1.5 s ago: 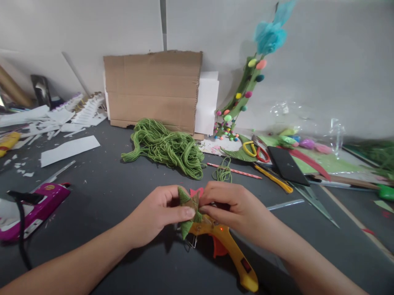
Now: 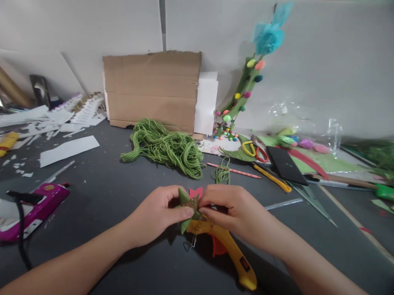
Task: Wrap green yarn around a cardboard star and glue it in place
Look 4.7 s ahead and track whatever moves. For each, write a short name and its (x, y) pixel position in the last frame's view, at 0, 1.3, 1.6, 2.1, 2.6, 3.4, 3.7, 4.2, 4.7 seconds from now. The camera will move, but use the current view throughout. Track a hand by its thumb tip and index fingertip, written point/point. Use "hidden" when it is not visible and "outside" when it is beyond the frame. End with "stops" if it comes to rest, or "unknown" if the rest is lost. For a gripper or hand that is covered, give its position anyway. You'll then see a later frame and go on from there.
cardboard star wrapped in green yarn: (189, 209) (183, 197) (180, 195) (190, 217) (179, 194) (179, 194) (183, 201) (181, 196) (181, 196)
left hand: (194, 209)/(191, 212) (189, 196)/(191, 196) (193, 198)/(192, 199) (200, 233)/(194, 227) (192, 198)/(185, 204) (190, 197)/(191, 196) (196, 209)/(192, 207) (196, 203)/(189, 206) (195, 203)/(191, 203)
right hand: (201, 206)/(201, 216) (197, 204)/(192, 217) (196, 206)/(194, 220) (202, 221)/(203, 235) (203, 203)/(197, 211) (198, 208)/(196, 221) (198, 209)/(196, 222) (204, 205)/(203, 218) (196, 207)/(191, 221)

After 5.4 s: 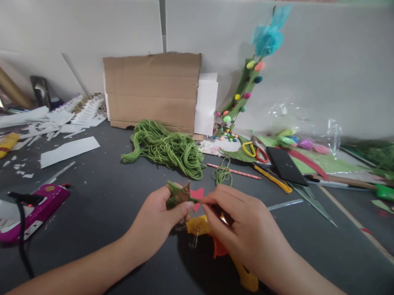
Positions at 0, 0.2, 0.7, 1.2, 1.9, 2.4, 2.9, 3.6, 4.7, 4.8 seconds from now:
cardboard star wrapped in green yarn: (181, 196) (178, 193) (179, 189) (179, 194) (201, 200) (210, 197) (218, 210) (214, 204) (192, 193) (190, 190)
loose strand of green yarn: (222, 175) (222, 175) (222, 176) (227, 167) (230, 170) (240, 172) (238, 173) (237, 167) (229, 173) (230, 171)
left hand: (195, 203)/(189, 208) (192, 196)/(188, 204) (190, 196)/(193, 192) (187, 205)/(192, 197) (206, 207)/(201, 209) (213, 207)/(215, 209) (231, 220)/(224, 223) (244, 214)/(237, 206) (215, 198)/(209, 199) (210, 190)/(211, 197)
right hand: (207, 204)/(204, 215) (205, 205)/(199, 212) (204, 205)/(197, 210) (207, 200)/(210, 205) (214, 199)/(211, 209) (257, 226)/(254, 243) (234, 219)/(225, 220) (253, 201)/(249, 214) (232, 201)/(235, 218) (240, 197)/(245, 222)

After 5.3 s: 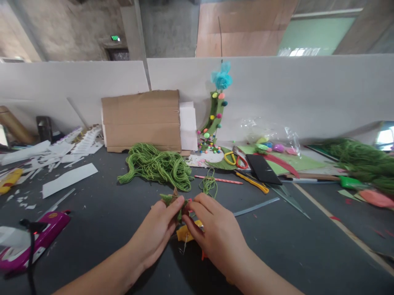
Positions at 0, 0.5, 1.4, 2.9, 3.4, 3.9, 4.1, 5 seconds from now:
cardboard star wrapped in green yarn: (174, 202) (165, 195) (154, 194) (164, 198) (163, 200) (163, 200) (163, 200) (153, 193)
yellow hot glue gun: (193, 233) (193, 233) (211, 233) hidden hidden (224, 217) (222, 217) (204, 235)
left hand: (186, 196)/(188, 204) (177, 188)/(180, 195) (162, 186)/(165, 193) (169, 189)/(173, 199) (169, 191)/(173, 200) (171, 192)/(173, 200) (171, 193)/(174, 203) (158, 191)/(160, 191)
right hand: (187, 211)/(186, 215) (183, 222)/(184, 233) (218, 253)/(223, 239) unknown

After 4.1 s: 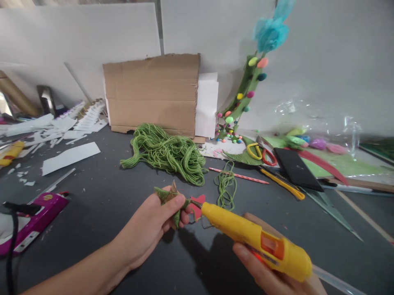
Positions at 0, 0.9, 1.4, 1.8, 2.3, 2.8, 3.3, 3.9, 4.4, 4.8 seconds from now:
cardboard star wrapped in green yarn: (174, 202) (160, 190) (170, 205) (168, 199) (173, 202) (182, 216) (182, 217) (180, 213) (185, 226) (178, 210)
yellow hot glue gun: (255, 236) (223, 250) (230, 261) stops
left hand: (185, 193)/(187, 207) (167, 188)/(170, 190) (179, 195)/(185, 202) (177, 188)/(183, 199) (182, 193)/(182, 197) (196, 224)/(189, 233) (197, 221)/(192, 232) (194, 219)/(189, 224) (199, 244)/(193, 251) (194, 215)/(190, 223)
right hand: (234, 244)/(232, 222) (222, 265)/(233, 274) (194, 220)/(189, 194) (193, 216)/(189, 220) (194, 215)/(186, 224) (198, 209)/(195, 218) (205, 216)/(202, 229) (198, 221)/(196, 235) (213, 232)/(217, 253) (205, 226)/(197, 238)

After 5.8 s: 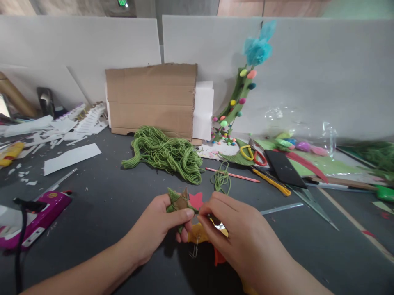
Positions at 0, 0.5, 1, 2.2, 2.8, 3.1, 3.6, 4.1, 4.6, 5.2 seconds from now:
cardboard star wrapped in green yarn: (180, 205) (183, 207) (183, 213) (177, 212) (186, 223) (188, 215) (191, 220) (192, 228) (185, 269) (189, 230)
left hand: (196, 207)/(191, 216) (195, 212)/(193, 217) (201, 220)/(194, 227) (184, 191)/(184, 200) (195, 221)/(195, 201) (192, 208)/(189, 207) (194, 209)/(192, 207) (198, 216)/(195, 213) (205, 255)/(200, 250) (198, 211)/(194, 209)
right hand: (205, 213)/(203, 225) (201, 212)/(198, 224) (208, 216)/(208, 229) (204, 220)/(197, 226) (197, 220)/(194, 219) (203, 217)/(195, 216) (199, 203)/(199, 210) (199, 205)/(197, 212) (203, 240)/(204, 249) (202, 207)/(197, 214)

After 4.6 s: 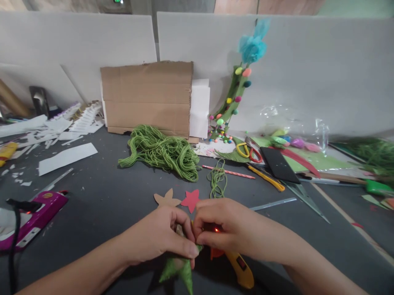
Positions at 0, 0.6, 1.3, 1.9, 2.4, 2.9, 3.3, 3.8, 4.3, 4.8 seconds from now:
cardboard star wrapped in green yarn: (180, 263) (183, 225) (184, 226) (180, 220) (182, 222) (182, 227) (183, 221) (180, 224) stops
left hand: (199, 249)/(194, 244) (193, 206)/(188, 205) (192, 208)/(185, 209) (188, 203)/(196, 203) (191, 205)/(186, 207) (191, 205)/(185, 205) (195, 222)/(183, 206) (188, 200)/(184, 204) stops
right hand: (198, 235)/(199, 243) (197, 202)/(192, 209) (190, 201)/(194, 206) (193, 198)/(193, 204) (190, 198)/(189, 201) (191, 198)/(198, 207) (188, 198)/(194, 205) (189, 203)/(197, 211) (190, 198)/(195, 207) (188, 199)/(193, 206)

